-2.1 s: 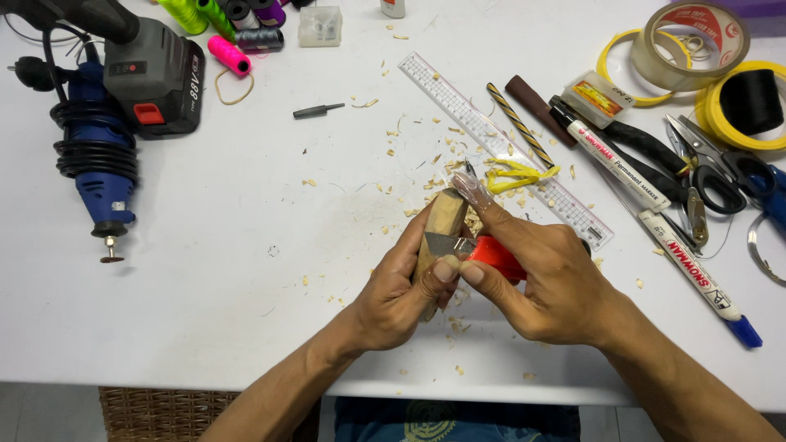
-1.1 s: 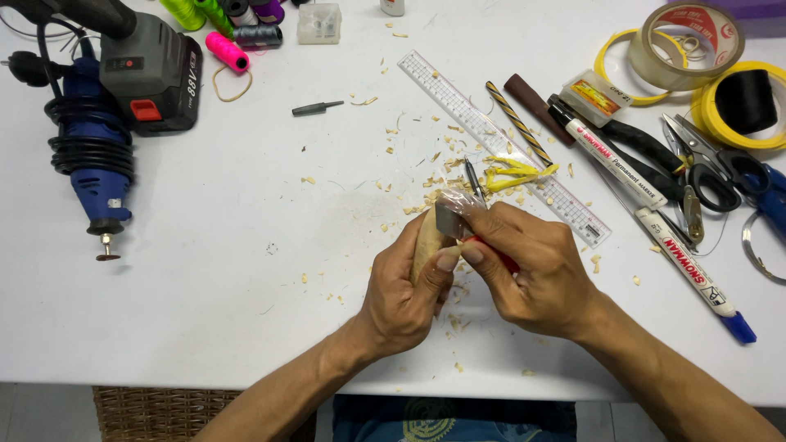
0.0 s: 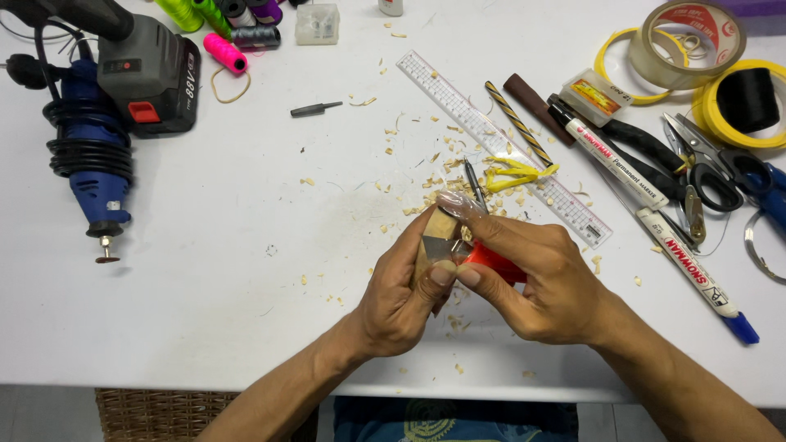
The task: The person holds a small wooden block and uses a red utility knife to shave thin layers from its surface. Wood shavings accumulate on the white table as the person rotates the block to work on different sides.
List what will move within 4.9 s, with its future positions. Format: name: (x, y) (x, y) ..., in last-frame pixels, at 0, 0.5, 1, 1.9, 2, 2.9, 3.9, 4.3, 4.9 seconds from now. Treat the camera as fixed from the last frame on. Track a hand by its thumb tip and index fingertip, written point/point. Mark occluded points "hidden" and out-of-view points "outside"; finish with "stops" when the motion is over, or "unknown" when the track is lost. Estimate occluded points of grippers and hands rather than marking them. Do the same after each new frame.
red utility knife: (494, 262) (492, 261) (492, 266) (492, 254) (492, 254) (493, 251) (494, 261) (501, 230) (529, 236)
left hand: (444, 268)/(450, 199) (443, 261)/(456, 212) (445, 260)/(456, 220) (431, 255)/(451, 203) (429, 252)/(448, 205) (437, 251)/(450, 192) (440, 260)/(450, 221) (433, 238)/(458, 216) (431, 233)/(455, 211)
right hand: (464, 278)/(457, 208) (462, 273)/(452, 205) (457, 267)/(445, 208) (459, 263)/(457, 213) (457, 264)/(457, 214) (464, 260)/(457, 203) (457, 268)/(449, 228) (471, 234)/(457, 189) (502, 215)/(478, 160)

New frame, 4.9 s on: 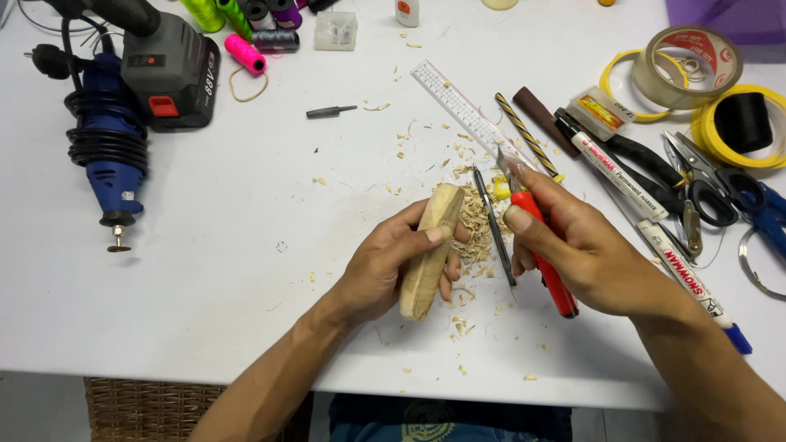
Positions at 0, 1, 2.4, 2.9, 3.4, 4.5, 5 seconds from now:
small wooden block: (431, 252) (415, 229) (432, 201) (445, 195) (446, 206) (451, 208) (454, 207)
red utility knife: (537, 239) (516, 203) (519, 194) (515, 199) (508, 220) (514, 224) (516, 228)
left hand: (443, 233)/(465, 213) (378, 118)/(466, 221) (435, 184)/(460, 186) (459, 214)/(462, 181) (464, 227)/(468, 174) (470, 222)/(474, 177) (475, 223)/(478, 167)
right hand: (513, 218)/(489, 166) (462, 217)/(465, 159) (525, 189)/(502, 158) (509, 188)/(483, 154) (491, 222)/(490, 165) (487, 227)/(492, 179) (489, 229)/(494, 194)

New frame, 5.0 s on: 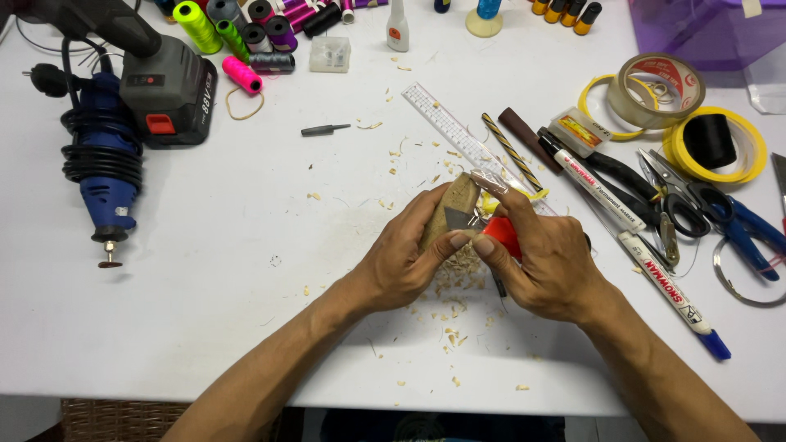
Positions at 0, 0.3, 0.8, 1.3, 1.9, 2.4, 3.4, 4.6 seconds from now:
left hand: (465, 231)/(466, 179) (461, 229)/(463, 189) (463, 230)/(464, 184) (463, 227)/(465, 203) (462, 229)/(466, 180) (465, 230)/(467, 184) (462, 230)/(460, 212) (464, 236)/(466, 198)

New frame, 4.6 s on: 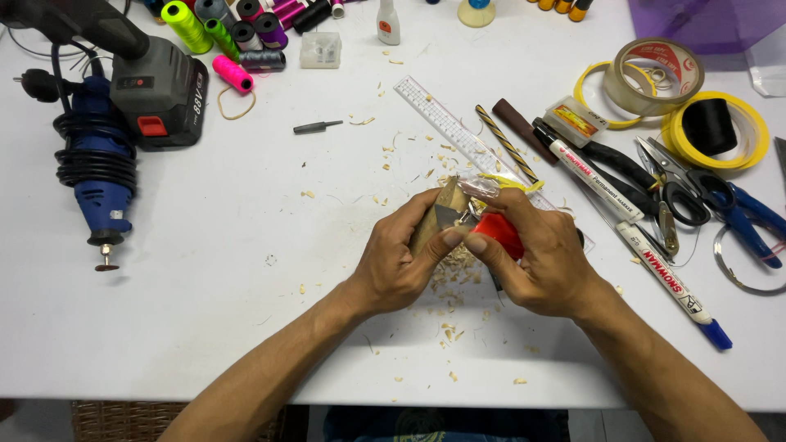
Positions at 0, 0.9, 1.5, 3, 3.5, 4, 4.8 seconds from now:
red utility knife: (500, 233) (497, 233) (498, 228) (520, 207) (498, 229) (501, 232) (503, 239)
left hand: (456, 232)/(458, 194) (456, 230)/(454, 210) (458, 220)/(459, 184) (435, 241)/(463, 202) (453, 238)/(465, 176) (454, 233)/(474, 182) (457, 234)/(465, 212)
right hand: (475, 241)/(480, 211) (468, 239)/(470, 220) (469, 233)/(474, 208) (506, 198)/(488, 164) (473, 230)/(467, 183) (474, 238)/(473, 175) (473, 241)/(469, 184)

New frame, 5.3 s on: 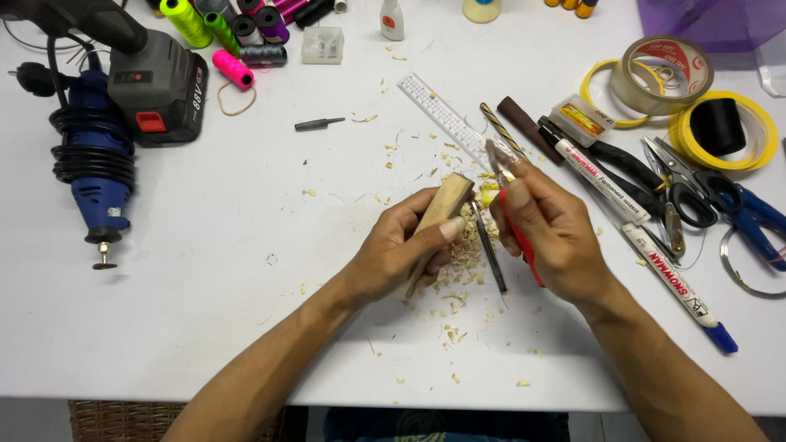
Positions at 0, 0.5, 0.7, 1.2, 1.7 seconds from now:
small wooden block: (436, 231) (439, 215) (441, 220) (445, 226) (439, 231)
red utility knife: (518, 227) (507, 232) (504, 235) (509, 242) (508, 244)
left hand: (457, 226)/(471, 206) (455, 232)/(467, 184) (461, 240)/(468, 189) (462, 239)/(465, 193) (462, 239)/(458, 209)
right hand: (512, 190)/(499, 211) (482, 236)/(488, 187) (476, 242)/(479, 180) (480, 246)/(477, 182) (477, 245)/(471, 193)

